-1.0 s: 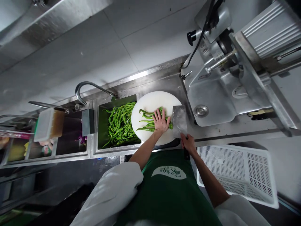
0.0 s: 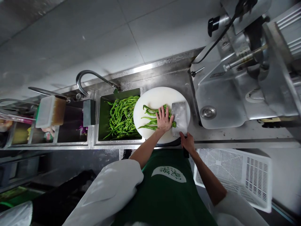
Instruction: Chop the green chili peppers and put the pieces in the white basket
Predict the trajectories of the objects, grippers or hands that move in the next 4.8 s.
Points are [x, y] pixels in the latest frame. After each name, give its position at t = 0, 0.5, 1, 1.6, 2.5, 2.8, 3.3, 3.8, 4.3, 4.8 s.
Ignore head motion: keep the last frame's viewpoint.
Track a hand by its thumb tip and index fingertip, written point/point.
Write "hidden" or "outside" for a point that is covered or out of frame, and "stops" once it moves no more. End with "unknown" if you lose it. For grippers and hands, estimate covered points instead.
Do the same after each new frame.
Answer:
steel cleaver: [179, 119] [178, 116] [177, 117] [174, 119] [167, 127] [168, 129] [169, 124] [166, 124] [165, 122] [163, 122]
bunch of green chili peppers: [159, 118] [158, 118] [159, 120] [159, 121] [158, 124] [162, 126] stops
left hand: [172, 117]/[167, 108] [171, 117]/[165, 108] [171, 117]/[165, 108] [165, 121]/[160, 111] [159, 125]/[157, 114] [162, 126]/[161, 115] [163, 127]/[162, 114] [161, 126]/[160, 113] [154, 117]/[157, 114] [156, 125]/[155, 115]
right hand: [180, 133]/[183, 138] [179, 131]/[182, 136] [179, 128]/[183, 133] [177, 133]/[183, 138] [166, 142]/[169, 146] [167, 147]/[170, 151] [168, 142]/[169, 149] [164, 143]/[166, 151] stops

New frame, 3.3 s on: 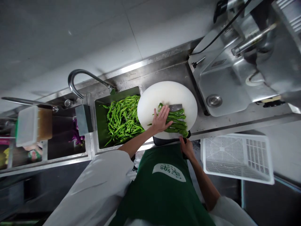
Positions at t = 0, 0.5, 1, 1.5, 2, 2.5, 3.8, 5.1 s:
steel cleaver: [177, 117] [175, 117] [173, 115] [170, 116] [167, 114] [166, 114] [191, 102] [182, 101]
bunch of green chili peppers: [173, 121] [172, 121] [172, 119] [171, 120] [170, 119] [169, 120] [168, 117] [169, 110]
left hand: [172, 120]/[169, 107] [170, 120]/[167, 107] [162, 111]/[163, 107] [164, 119]/[161, 109] [164, 119]/[160, 108] [162, 119]/[159, 108] [162, 117]/[159, 106] [175, 115]/[171, 105]
right hand: [179, 135]/[181, 141] [176, 136]/[179, 144] [177, 134]/[179, 143] [175, 135]/[178, 143] [172, 134]/[173, 138] [169, 133]/[170, 137] [198, 121]/[204, 123] [193, 119]/[196, 119]

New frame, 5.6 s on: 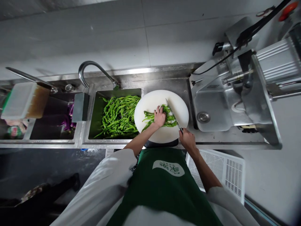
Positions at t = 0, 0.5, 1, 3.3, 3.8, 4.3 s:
steel cleaver: [173, 113] [174, 114] [174, 114] hidden hidden [165, 114]
bunch of green chili peppers: [162, 117] [159, 121] [158, 118] hidden hidden [156, 119]
left hand: [166, 117]/[166, 114] [166, 126]/[162, 111] [166, 120]/[161, 109] unknown

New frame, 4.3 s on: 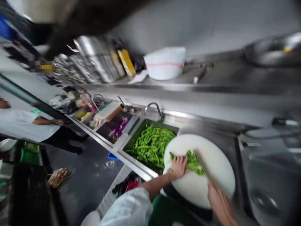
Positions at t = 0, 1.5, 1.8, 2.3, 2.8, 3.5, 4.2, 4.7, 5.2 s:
steel cleaver: [201, 164] [205, 166] [202, 165] [199, 162] [195, 156] [193, 159] [189, 157] [187, 160] [184, 158]
left hand: [190, 171]/[187, 157] [191, 167]/[190, 163] [191, 162]/[190, 157] [193, 166]/[189, 156] [193, 167]/[190, 157] [189, 166]/[187, 156] [186, 165]/[183, 155] [182, 165]/[181, 155] [179, 165]/[180, 155]
right hand: [211, 185]/[208, 183] [212, 188]/[212, 188] [211, 187]/[210, 187] [208, 185]/[208, 185] [203, 175]/[204, 177] [200, 179]/[201, 180] [196, 178]/[196, 178] [194, 184]/[195, 184] [191, 178]/[192, 179]

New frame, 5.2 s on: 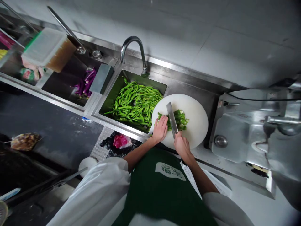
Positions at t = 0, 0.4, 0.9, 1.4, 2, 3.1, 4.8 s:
steel cleaver: [172, 119] [168, 117] [172, 119] [171, 119] [169, 118] [165, 118] [194, 114]
left hand: [167, 126]/[168, 116] [164, 121]/[163, 114] [167, 129]/[164, 117] [169, 128]/[164, 117] [165, 128]/[162, 118] [164, 136]/[163, 132] [175, 126]/[173, 117]
right hand: [177, 135]/[177, 135] [173, 133]/[173, 132] [176, 133]/[177, 133] [178, 137]/[178, 135] [174, 133]/[175, 134] [173, 130]/[174, 129] [192, 129]/[195, 127]

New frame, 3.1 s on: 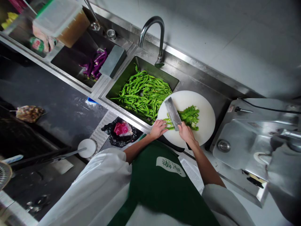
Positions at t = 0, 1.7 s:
steel cleaver: [173, 113] [203, 114]
left hand: [168, 130]/[168, 127] [181, 123]/[181, 113]
right hand: [178, 126]/[180, 126] [198, 129]/[201, 127]

